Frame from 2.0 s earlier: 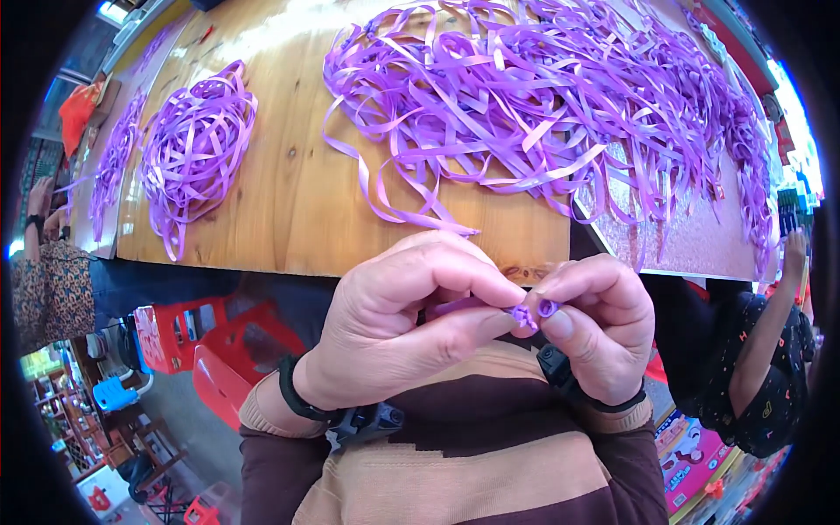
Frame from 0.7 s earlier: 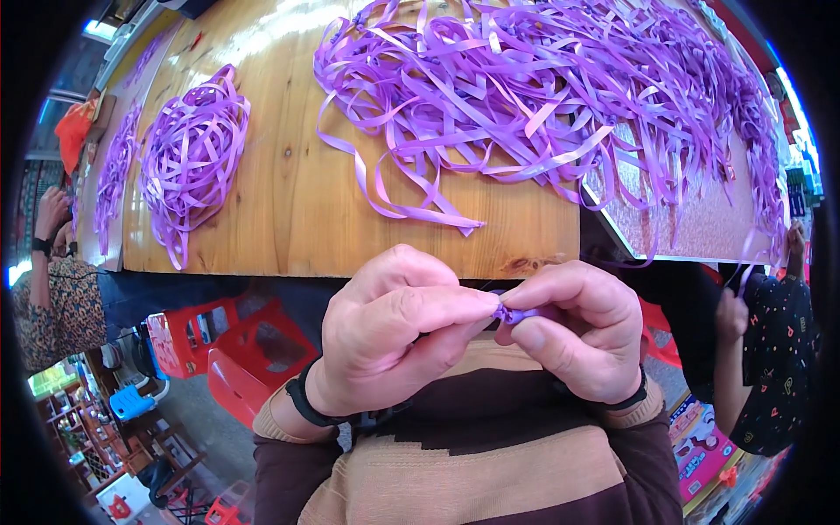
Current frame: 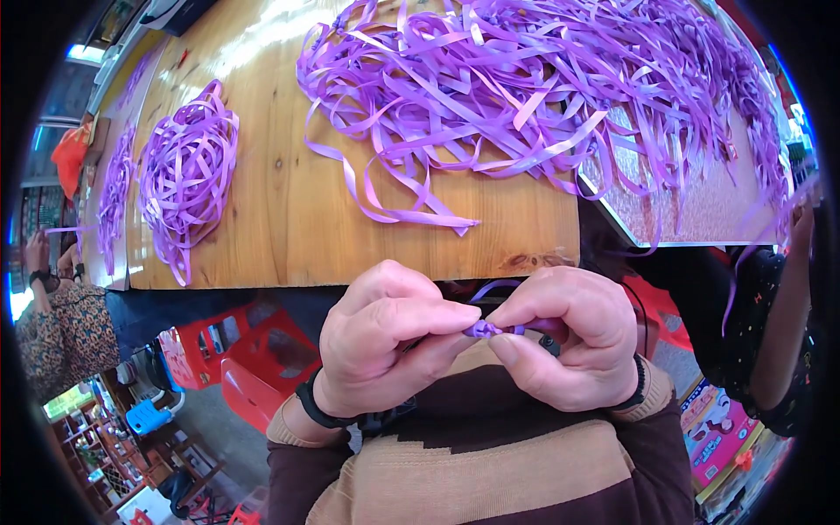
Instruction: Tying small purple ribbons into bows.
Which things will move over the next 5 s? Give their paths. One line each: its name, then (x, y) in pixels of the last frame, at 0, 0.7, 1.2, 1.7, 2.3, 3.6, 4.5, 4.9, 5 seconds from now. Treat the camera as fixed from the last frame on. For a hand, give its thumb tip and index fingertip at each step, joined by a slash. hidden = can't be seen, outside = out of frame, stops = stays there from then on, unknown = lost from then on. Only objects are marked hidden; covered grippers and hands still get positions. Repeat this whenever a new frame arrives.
purple ribbon with clasp: (486, 328) (494, 344) (482, 335) (498, 332) (498, 332) (492, 323) (483, 338) (463, 319) (460, 318)
left hand: (468, 331)/(471, 312) (471, 344)/(486, 323) (464, 339)/(469, 324) (471, 341)/(488, 323) (475, 343)/(486, 315) (480, 335)/(485, 305) (483, 354)/(487, 326) (444, 335)/(449, 306) (439, 331)/(448, 302)
right hand: (500, 336)/(503, 317) (507, 340)/(513, 338) (503, 346)/(505, 316) (523, 333)/(499, 309) (514, 342)/(518, 322) (510, 329)/(510, 312) (503, 328)/(493, 316) (464, 336)/(478, 305) (461, 335)/(476, 303)

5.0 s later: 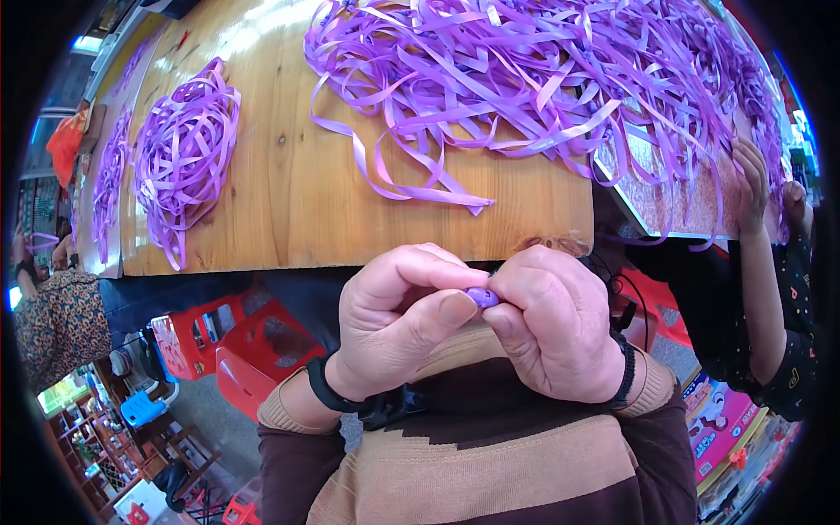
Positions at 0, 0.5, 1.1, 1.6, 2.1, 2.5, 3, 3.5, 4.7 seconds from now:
purple ribbon with clasp: (482, 298) (482, 312) (491, 314) (499, 299) (494, 285) (487, 283) (475, 286) hidden (474, 293)
left hand: (461, 311)/(470, 281) (463, 326)/(468, 293) (475, 331)/(468, 304) (483, 321)/(476, 288) (490, 309)/(489, 278) (478, 314)/(472, 276) (479, 300)/(473, 274) (477, 285)/(464, 283) (487, 300)/(469, 295)
right hand: (482, 317)/(497, 283) (473, 330)/(488, 304) (479, 325)/(494, 309) (500, 308)/(496, 297) (522, 273)/(492, 307) (515, 264)/(491, 302) (507, 275)/(493, 296) (495, 278)/(486, 291) (506, 273)/(491, 329)

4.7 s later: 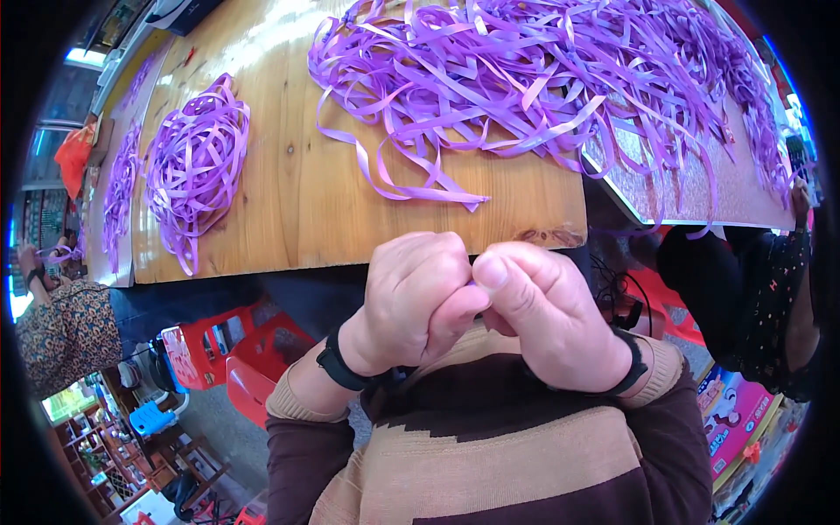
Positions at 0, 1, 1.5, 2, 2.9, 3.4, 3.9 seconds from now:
purple ribbon with clasp: (472, 282) (486, 273) (493, 268) (193, 194) (245, 145) hidden hidden
left hand: (481, 284)/(466, 282) (496, 285)/(475, 289) (502, 299)/(486, 295) (71, 130)/(89, 138) (376, 227)/(368, 196) (378, 220)/(367, 189) (382, 222)/(370, 185)
right hand: (496, 254)/(487, 311) (500, 263)/(500, 311) (520, 271)/(512, 312) (661, 222)/(644, 213) unknown

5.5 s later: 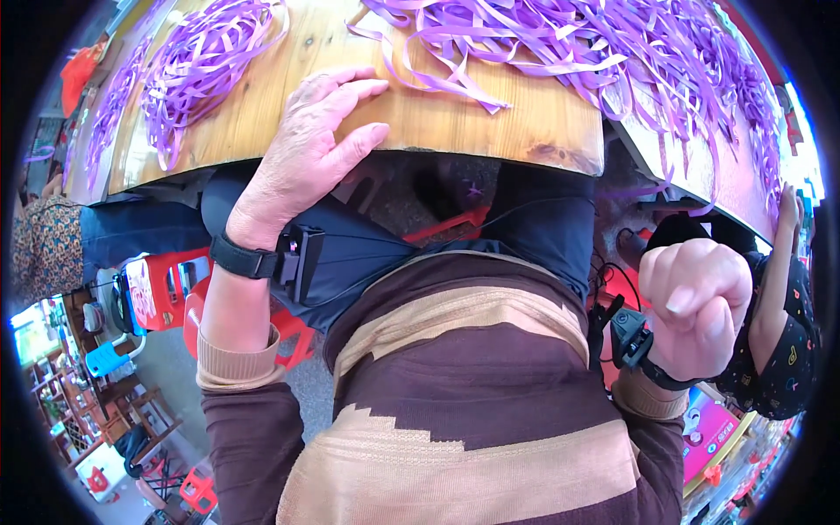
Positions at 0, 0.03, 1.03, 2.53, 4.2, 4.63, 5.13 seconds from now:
left hand: (381, 130)/(381, 89) (381, 130)/(380, 88) (463, 46)/(473, 10) (156, 7)/(169, 5) outside outside outside
right hand: (714, 328)/(679, 305) (714, 317)/(677, 296) (597, 97)/(596, 74) unknown

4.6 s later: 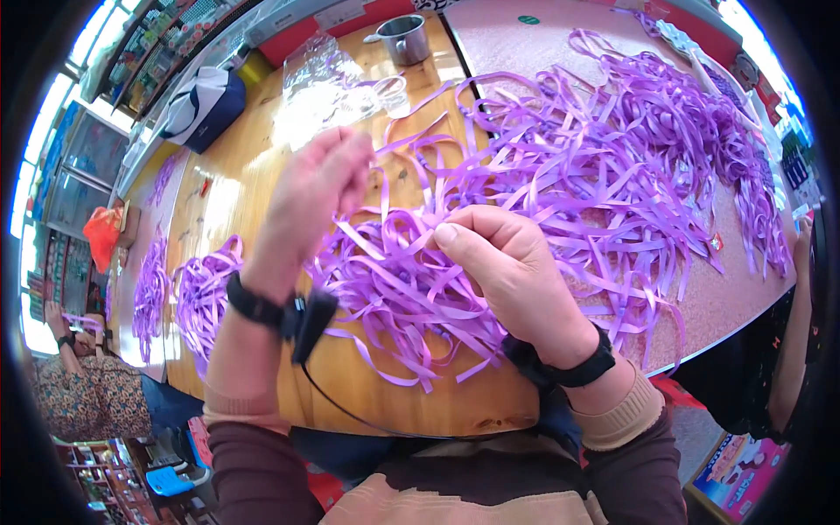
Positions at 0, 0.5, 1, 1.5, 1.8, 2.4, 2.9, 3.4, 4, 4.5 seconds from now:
purple ribbon with beads: (430, 241) (418, 263) (406, 284) (405, 285) (400, 283) (405, 289) (408, 290) (402, 309) (402, 305) (411, 299)
left hand: (361, 137)/(368, 161) (398, 271)/(411, 309) (387, 273)/(404, 295) (388, 282)/(405, 295) (380, 287)/(391, 296) (394, 295)/(401, 294) (401, 297)/(411, 296) (385, 291)/(406, 316) (395, 321)/(400, 309) (402, 319)/(399, 308)
right hand: (443, 230)/(428, 244) (414, 299)/(418, 297) (416, 290)/(414, 280) (417, 291)/(416, 282) (418, 283)/(418, 275) (416, 293)/(406, 276) (418, 298)/(407, 283) (409, 323)/(396, 295) (419, 307)/(406, 291) (424, 306)/(413, 298)

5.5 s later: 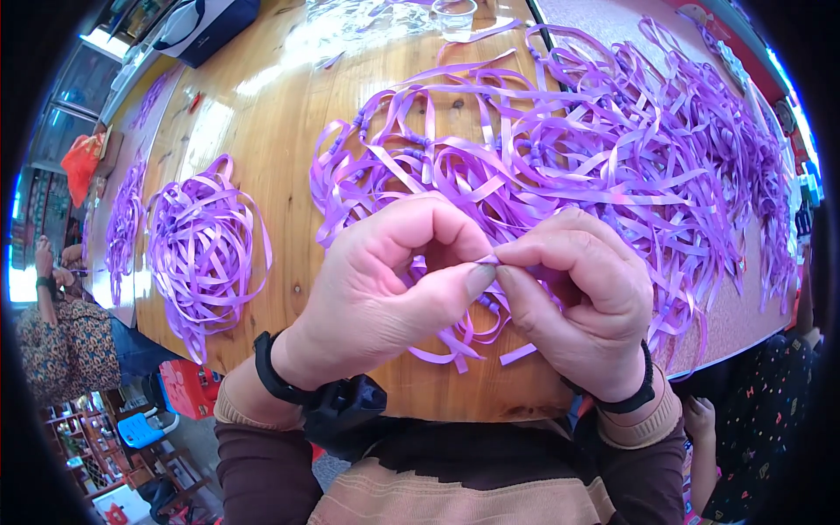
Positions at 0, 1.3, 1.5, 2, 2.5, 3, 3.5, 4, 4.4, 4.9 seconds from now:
purple ribbon with beads: (490, 260) (491, 258) (491, 258) (487, 259) (510, 262) (503, 283) (571, 317) (560, 309) (535, 315) (526, 297)
left hand: (480, 266)/(482, 251) (469, 258)/(474, 248) (464, 255)/(468, 252) (454, 259)/(458, 259) (461, 264)/(474, 239) (468, 303)/(460, 296) (493, 365)/(511, 313) (239, 340)/(259, 339) (216, 365)/(238, 364) (189, 347)/(200, 355)
right hand: (511, 268)/(512, 252) (502, 266)/(512, 254) (502, 264)/(508, 249) (505, 271)/(504, 248) (525, 266)/(531, 259) (525, 288)/(530, 279) (664, 203)/(639, 205) (787, 185)/(782, 179) (774, 177)/(770, 201) (768, 167)/(764, 176)

